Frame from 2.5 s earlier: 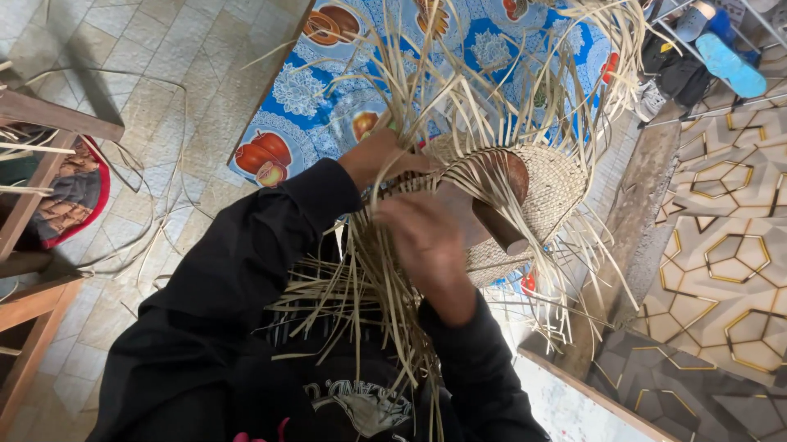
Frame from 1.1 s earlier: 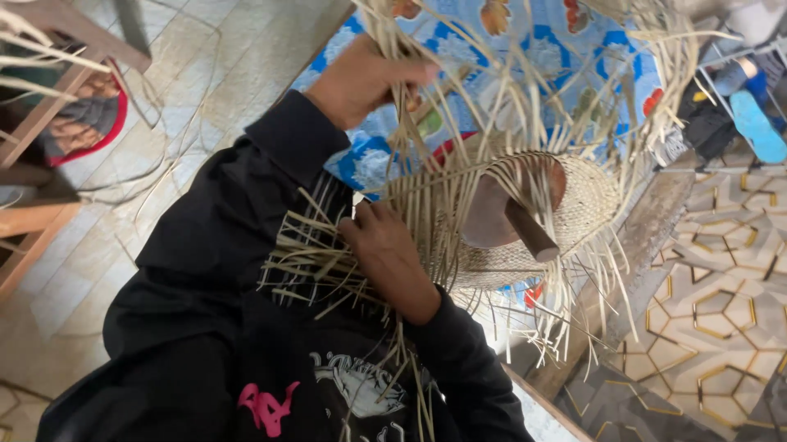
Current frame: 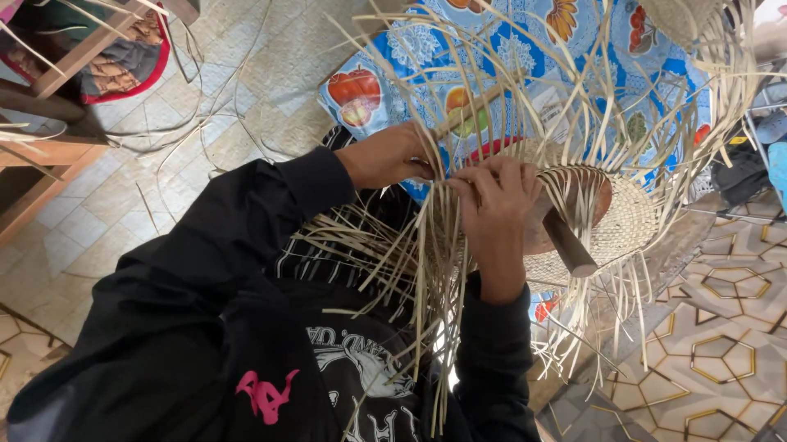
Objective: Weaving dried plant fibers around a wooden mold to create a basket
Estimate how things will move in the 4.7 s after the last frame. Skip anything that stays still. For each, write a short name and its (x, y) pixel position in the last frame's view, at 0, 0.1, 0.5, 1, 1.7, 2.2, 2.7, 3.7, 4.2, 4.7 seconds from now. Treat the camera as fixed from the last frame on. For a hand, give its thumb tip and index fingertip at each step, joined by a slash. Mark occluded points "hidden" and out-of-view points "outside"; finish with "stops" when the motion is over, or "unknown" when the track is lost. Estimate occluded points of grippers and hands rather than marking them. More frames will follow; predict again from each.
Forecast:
left hand: (438, 180)/(448, 177) (438, 177)/(444, 178) (429, 173)/(441, 176) (435, 169)/(442, 168) (434, 174)/(435, 177) (433, 172)/(434, 178) (435, 172)/(439, 177) (437, 176)/(447, 176) (447, 169)/(448, 187) (455, 165)/(448, 182)
right hand: (444, 179)/(459, 179) (443, 178)/(460, 181) (440, 168)/(460, 176) (439, 170)/(459, 174) (510, 229)/(535, 198) (616, 149)/(618, 137) (458, 167)/(453, 172) (437, 170)/(432, 156) (450, 194)/(446, 184) (454, 198)/(454, 198)

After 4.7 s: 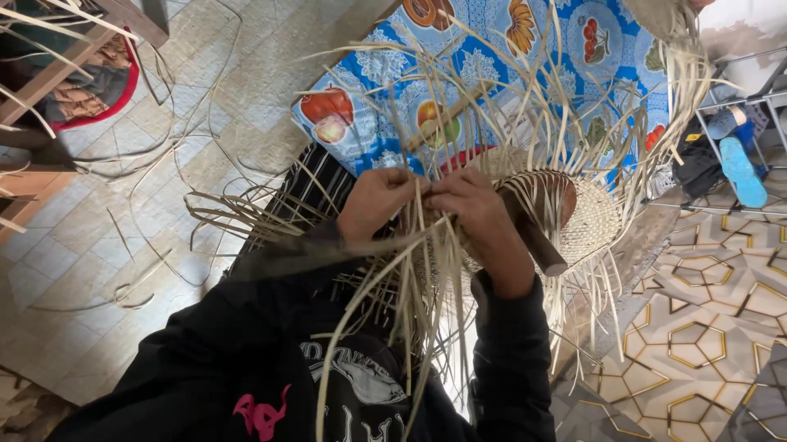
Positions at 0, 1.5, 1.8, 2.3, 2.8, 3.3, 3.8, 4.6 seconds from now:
partly woven straw basket with loose strands: (504, 221) (500, 228) (503, 228) (501, 226) (509, 213) (513, 215) (516, 212) (522, 218)
left hand: (426, 176)/(421, 193) (444, 198)/(448, 194) (416, 187)/(434, 186) (435, 174)/(459, 189) (446, 171)/(448, 178) (453, 175)/(453, 174) (452, 156)/(455, 159) (472, 172)/(472, 179)
right hand: (427, 209)/(427, 209) (447, 191)/(446, 181) (445, 194)/(447, 192) (456, 164)/(455, 164) (463, 184)/(476, 199) (469, 191)/(472, 194) (491, 140)/(488, 138) (493, 153)/(508, 168)

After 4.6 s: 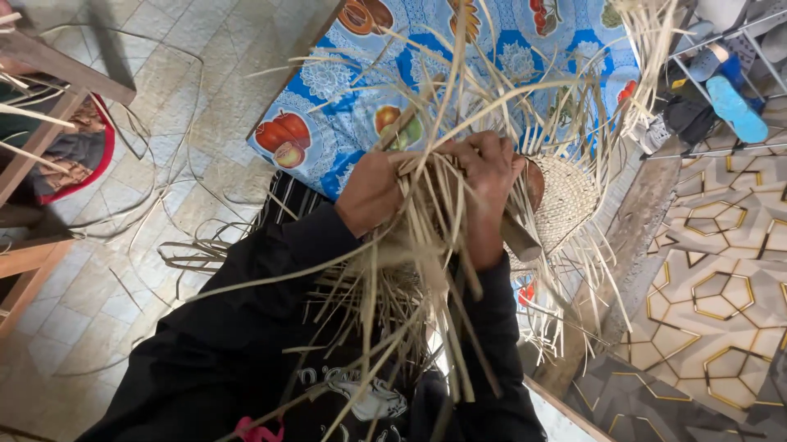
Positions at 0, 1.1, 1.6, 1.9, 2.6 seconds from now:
left hand: (419, 176)/(420, 183) (436, 169)/(434, 165) (426, 172)/(427, 167) (442, 156)/(428, 170) (437, 165)/(418, 173)
right hand: (439, 153)/(459, 163) (509, 184)/(495, 188) (474, 189)/(485, 179) (467, 176)/(490, 176) (464, 160)/(481, 148)

